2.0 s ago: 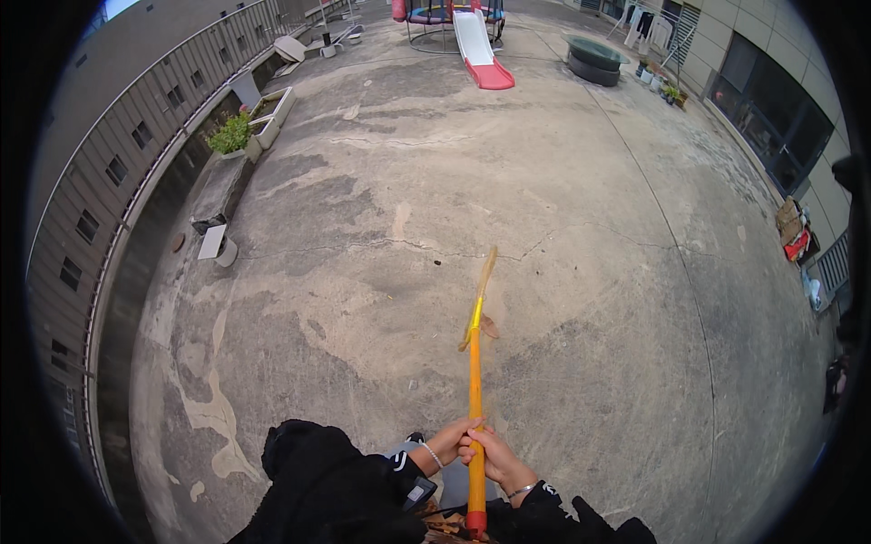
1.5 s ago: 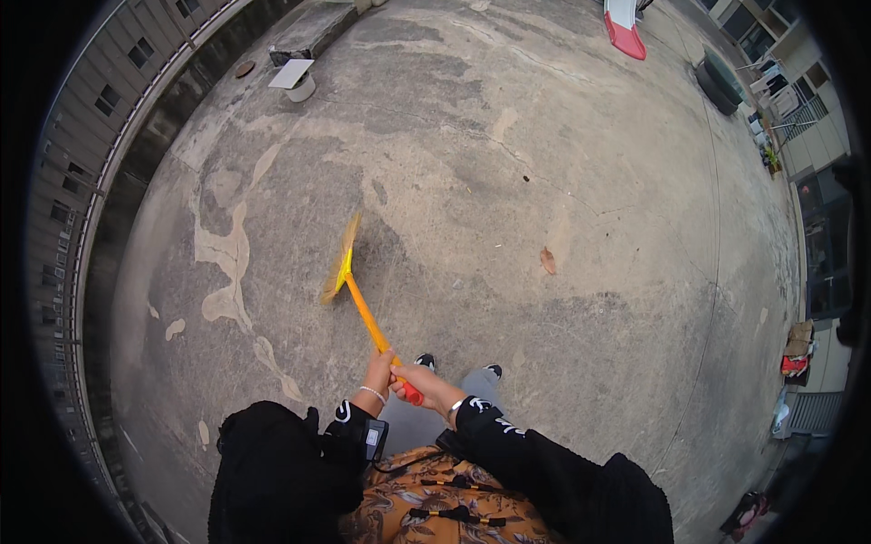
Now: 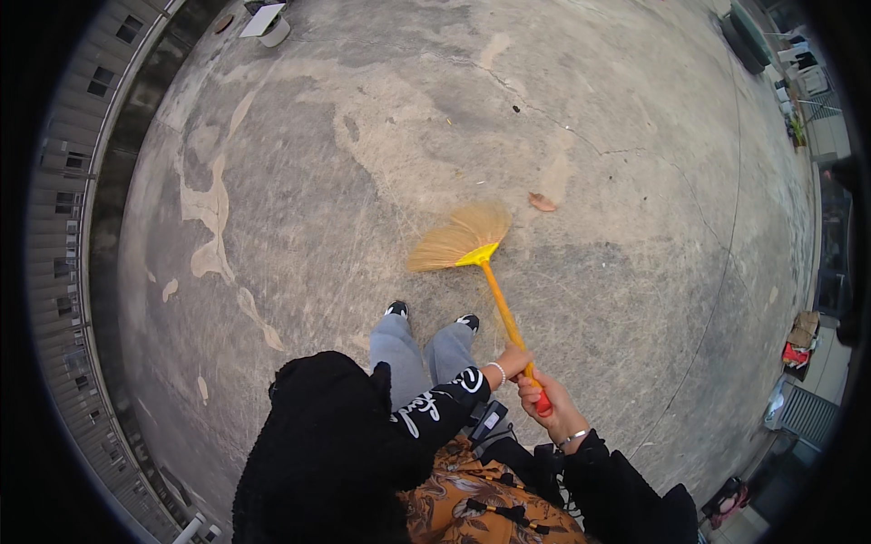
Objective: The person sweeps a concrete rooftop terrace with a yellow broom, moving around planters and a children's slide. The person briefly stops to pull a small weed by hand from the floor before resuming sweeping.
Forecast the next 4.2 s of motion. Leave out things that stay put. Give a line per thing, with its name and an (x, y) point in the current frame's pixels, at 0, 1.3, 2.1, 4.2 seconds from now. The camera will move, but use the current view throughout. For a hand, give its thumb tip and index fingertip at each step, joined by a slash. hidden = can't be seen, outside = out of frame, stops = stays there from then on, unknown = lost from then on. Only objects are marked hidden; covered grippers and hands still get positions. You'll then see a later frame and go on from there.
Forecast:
yellow straw broom: (494, 287) (546, 145) (452, 88) outside
left hand: (529, 353)/(523, 355) (543, 220)/(544, 228) (484, 139)/(482, 146) outside
right hand: (532, 367)/(523, 374) (518, 217)/(502, 221) (481, 125)/(473, 130) outside

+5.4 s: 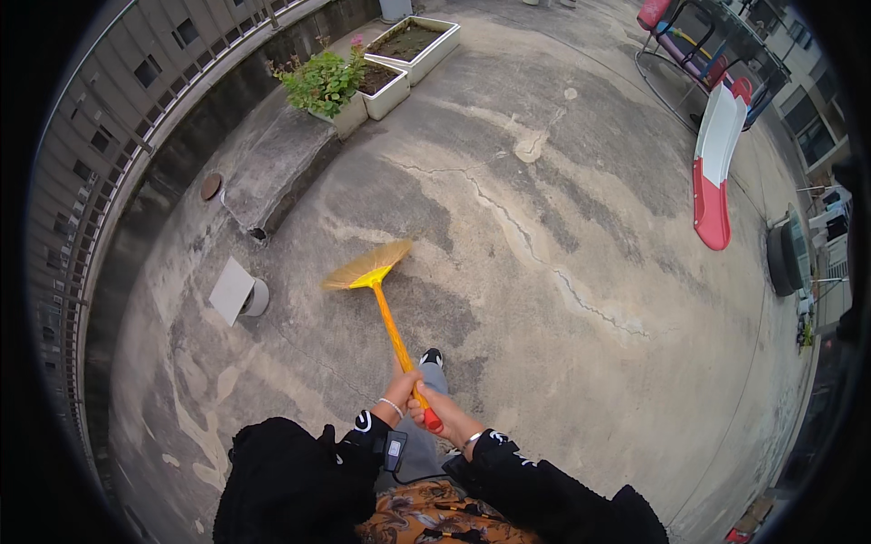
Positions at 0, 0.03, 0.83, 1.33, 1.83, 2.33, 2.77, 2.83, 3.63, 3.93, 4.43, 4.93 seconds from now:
yellow straw broom: (385, 311) (381, 308) (484, 182) (517, 162) (551, 93) (482, 75) (565, 55) (558, 44) (554, 7) outside (591, 10) (571, 6)
left hand: (421, 375)/(413, 360) (423, 370)/(416, 359) (495, 251)/(484, 239) (537, 206)/(523, 202) (562, 131)/(553, 132) (504, 101)/(497, 108) (560, 68)/(563, 79) (553, 59)/(554, 69) (542, 3)/(543, 8) outside (578, 0)/(578, 3) outside/(570, 1)
right hand: (422, 383)/(411, 399) (424, 378)/(415, 393) (488, 253)/(476, 265) (541, 192)/(534, 196) (559, 124)/(551, 127) (506, 81)/(500, 84) (547, 55)/(538, 53) (542, 45)/(532, 45) (537, 17)/(534, 18) (558, 12)/(557, 14) (586, 20)/(584, 19) (563, 11)/(561, 12)

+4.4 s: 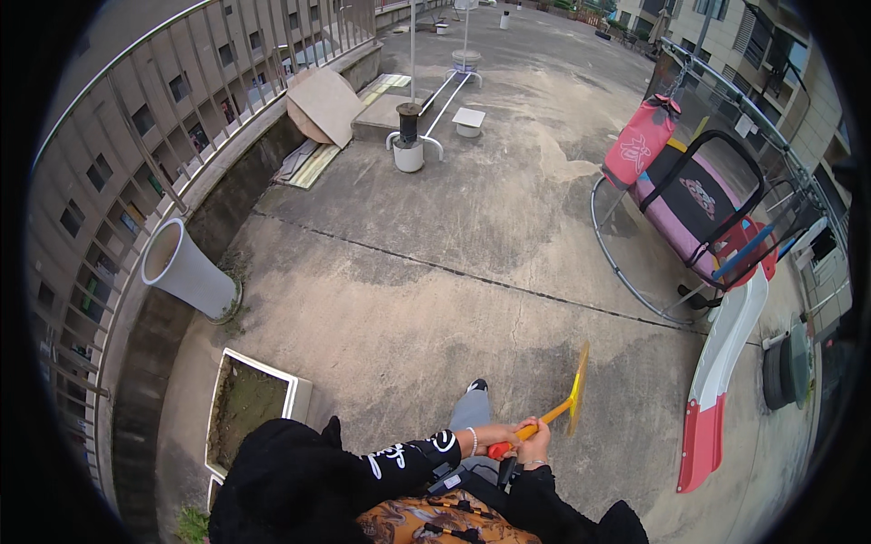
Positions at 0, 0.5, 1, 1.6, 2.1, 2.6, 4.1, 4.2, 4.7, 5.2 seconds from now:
yellow straw broom: (555, 412) (495, 306) (474, 212) (430, 186) (453, 131) (459, 130) (364, 95) (362, 96) (350, 97) (336, 118)
left hand: (521, 442)/(520, 443) (500, 339)/(494, 337) (499, 265)/(485, 261) (445, 194)/(443, 198) (458, 140)/(458, 144) (477, 120)/(480, 123) (380, 101)/(384, 106) (371, 100)/(374, 106) (342, 96)/(347, 99) (342, 102)/(347, 103)
right hand: (539, 418)/(534, 421) (477, 345)/(474, 349) (470, 266)/(470, 271) (432, 220)/(432, 224) (447, 162)/(447, 167) (456, 155)/(459, 161) (373, 118)/(374, 118) (367, 117)/(368, 117) (349, 116)/(350, 115) (349, 131)/(350, 130)

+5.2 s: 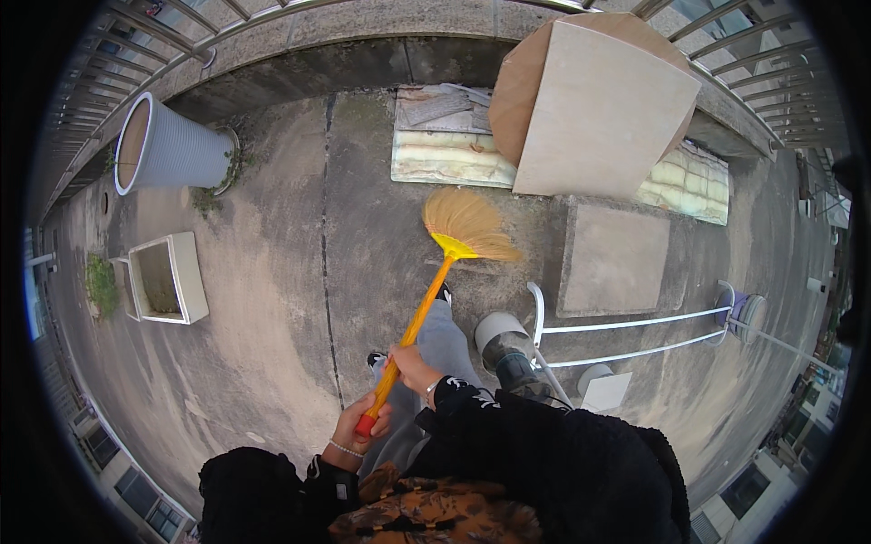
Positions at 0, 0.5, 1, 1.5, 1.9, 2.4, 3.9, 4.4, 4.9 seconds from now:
yellow straw broom: (435, 287) (458, 332) (329, 334) (324, 323) (265, 385) (235, 187) (215, 203) (207, 159) (201, 185)
left hand: (370, 397)/(385, 396) (374, 428)/(394, 411) (337, 432)/(342, 412) (330, 431)/(337, 405) (313, 476)/(310, 450) (235, 267)/(248, 247) (203, 238)/(225, 241) (193, 190)/(208, 187) (177, 247)/(203, 249)
right hand: (389, 347)/(389, 353) (414, 376)/(408, 382) (340, 375)/(342, 379) (345, 369)/(347, 374) (311, 425)/(317, 428) (262, 225)/(263, 233) (246, 243)/(256, 246) (235, 183)/(240, 186) (227, 245)/(240, 247)

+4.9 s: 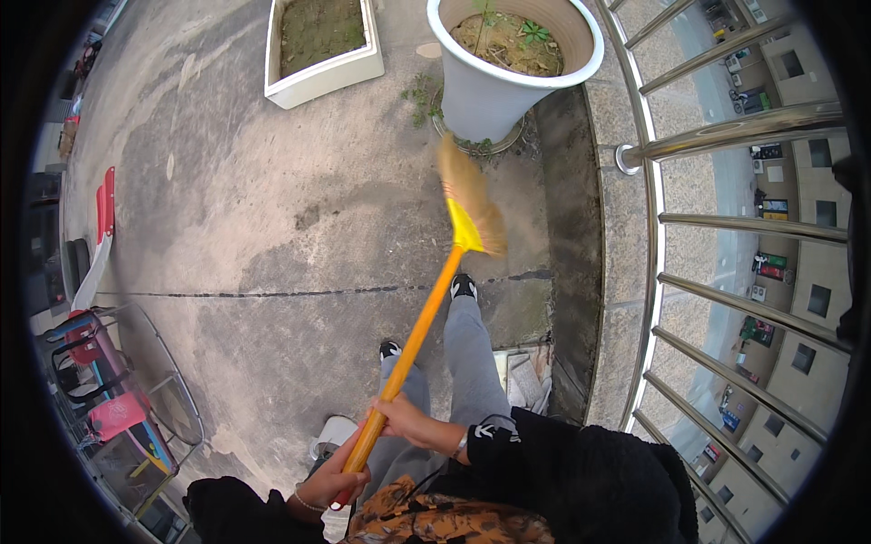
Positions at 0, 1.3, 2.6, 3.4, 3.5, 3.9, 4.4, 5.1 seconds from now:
yellow straw broom: (442, 286) (446, 278) (297, 154) (329, 133) (329, 133) (328, 135) (326, 136) (319, 140)
small dark green weed: (476, 176) (476, 176) (476, 176) (476, 176) (472, 174) (481, 177) (479, 173) (363, 160)
left hand: (368, 471)/(366, 423) (397, 379)/(404, 351) (331, 180)/(334, 175) (370, 142)/(375, 140) (370, 143)/(375, 141) (368, 146)/(373, 143) stops
right hand: (374, 390)/(375, 392) (419, 326)/(418, 333) (484, 158)/(485, 158) (488, 165)/(498, 164) (490, 167)/(500, 166) (495, 165)/(498, 171) (496, 166)/(500, 168) (420, 130)/(424, 131)

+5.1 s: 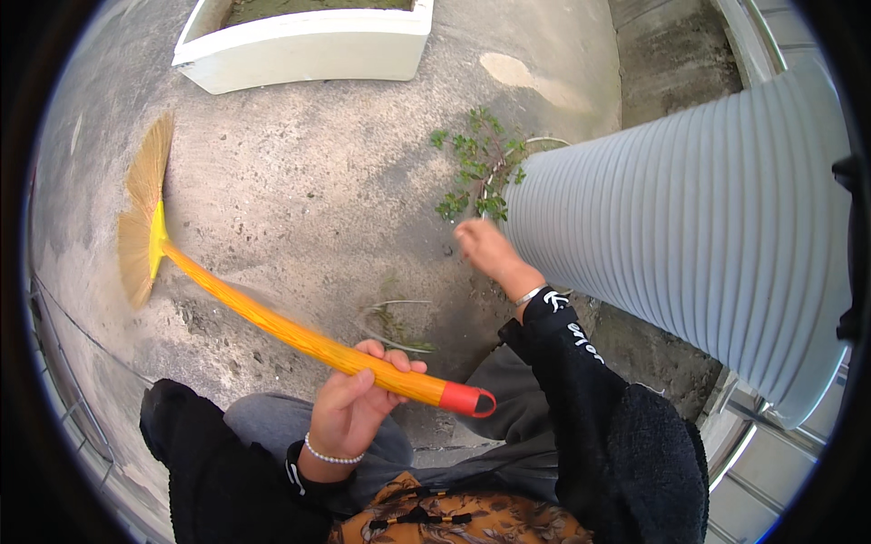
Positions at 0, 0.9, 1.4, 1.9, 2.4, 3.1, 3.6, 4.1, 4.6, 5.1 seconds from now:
yellow straw broom: (226, 294) (201, 284) (202, 286) (202, 286) (207, 282) (211, 281) (215, 281) (220, 276) (216, 277) (175, 316)
large leafy green weed: (478, 166) (462, 166) (464, 168) (466, 163) (426, 170) (369, 202) stops
thin sparse weed sprig: hidden hidden hidden hidden hidden (467, 131) (527, 133) (527, 131) (498, 129) (300, 236)
right hand: (458, 235)/(459, 232) (501, 158)/(501, 157) (500, 161)/(499, 161) (502, 164)/(504, 156) (448, 176)/(444, 165) (490, 158)/(494, 162) (506, 151)/(519, 151) (510, 142)/(522, 146) (500, 140)/(499, 142) (358, 317)/(362, 327)

